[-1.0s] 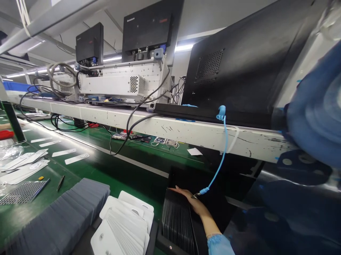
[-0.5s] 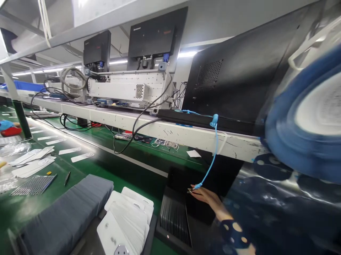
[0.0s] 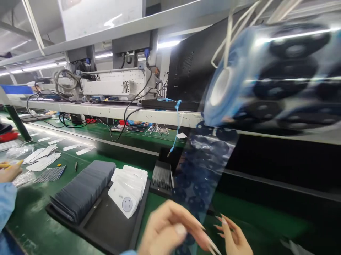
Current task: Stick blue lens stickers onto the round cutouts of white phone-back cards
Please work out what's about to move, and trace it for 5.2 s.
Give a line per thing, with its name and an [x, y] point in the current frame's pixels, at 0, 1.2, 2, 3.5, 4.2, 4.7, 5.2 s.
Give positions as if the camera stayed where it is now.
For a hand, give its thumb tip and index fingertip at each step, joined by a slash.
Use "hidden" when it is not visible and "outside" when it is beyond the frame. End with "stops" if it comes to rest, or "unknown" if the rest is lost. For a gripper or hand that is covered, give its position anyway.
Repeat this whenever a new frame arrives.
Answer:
white phone-back card: [123, 198] [122, 193] [119, 192] [120, 192] [122, 190] [154, 227] [171, 250]
clear strip of blue lens stickers: [201, 181] [201, 181] [201, 181] [204, 200] [217, 197] [213, 182] [220, 174]
left hand: [190, 229]/[201, 228] [122, 208]/[132, 184] [124, 208]/[125, 194] [126, 202]/[131, 187] [130, 199]/[126, 195] [164, 207]/[162, 208] [183, 226]/[182, 230]
right hand: [222, 216]/[221, 213] [216, 221]/[210, 221] [211, 223]/[207, 225] [217, 225]/[211, 225] [213, 231]/[217, 237] [203, 218]/[198, 215] [194, 235]/[190, 214]

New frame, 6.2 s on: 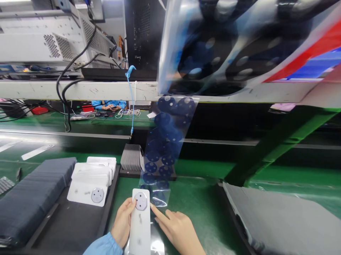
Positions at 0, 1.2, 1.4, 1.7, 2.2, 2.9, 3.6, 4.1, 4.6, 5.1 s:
white phone-back card: [140, 222] [155, 235] [157, 237] [155, 236] [156, 237] [157, 238] [157, 237] [158, 237] [157, 236] [158, 234]
left hand: [137, 198]/[138, 202] [149, 214]/[147, 213] [151, 217]/[149, 215] [149, 214]/[147, 214] [152, 218]/[149, 216] stops
right hand: [159, 215]/[151, 204] [154, 213]/[160, 215] stops

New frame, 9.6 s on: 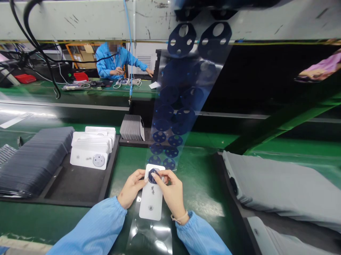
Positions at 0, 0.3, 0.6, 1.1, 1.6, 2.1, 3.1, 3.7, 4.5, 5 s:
white phone-back card: [152, 192] [152, 193] [154, 191] [154, 192] [156, 197] [158, 197] [156, 195] [184, 188] [193, 189] [193, 189]
round blue lens sticker: [155, 176] [154, 176] [154, 175] [153, 175] [154, 178] [155, 179] [153, 176] [185, 171] stops
round blue lens sticker: hidden hidden hidden hidden hidden hidden hidden [149, 162] [150, 173] [153, 176]
clear strip of blue lens stickers: [176, 103] [176, 103] [176, 103] [176, 103] [176, 103] [176, 103] [176, 103] [176, 103] [176, 117] [184, 113]
left hand: [151, 179]/[151, 175] [151, 179]/[151, 175] [150, 179]/[150, 174] [152, 180]/[150, 174] [156, 185]/[149, 180] [156, 187]/[149, 182] [150, 180]/[152, 175] [136, 167]/[135, 169] [151, 177]/[153, 174] [149, 180]/[156, 177]
right hand: [155, 174]/[157, 176] [156, 174]/[157, 177] [153, 175]/[159, 172] [161, 171]/[161, 168] [155, 173]/[160, 171] [157, 174]/[161, 173] [156, 173]/[159, 167] [186, 162]/[193, 154] [155, 177]/[154, 163] [159, 182]/[154, 183]

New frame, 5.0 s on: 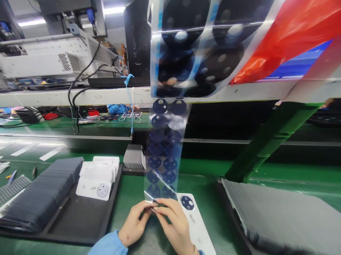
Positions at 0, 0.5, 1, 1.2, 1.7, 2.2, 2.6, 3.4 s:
white phone-back card: [93, 188] [93, 188] [94, 191] [93, 192] [92, 193] [142, 223] [151, 228] [152, 227]
round blue lens sticker: [153, 205] [153, 215] [151, 222] [152, 221] [151, 217] [154, 211] [150, 208] [152, 208]
left hand: [150, 210]/[157, 207] [131, 213]/[140, 187] [97, 198]/[98, 184] [98, 197]/[99, 183] [95, 183]/[91, 179] [142, 199]/[142, 200] [146, 204]/[148, 200] [148, 206]/[150, 200]
right hand: [159, 210]/[153, 211] [151, 213]/[155, 209] [151, 211]/[151, 208] [153, 210]/[153, 206] [151, 211]/[153, 208] [158, 205]/[157, 207] [153, 205]/[155, 208] [154, 204]/[156, 208]

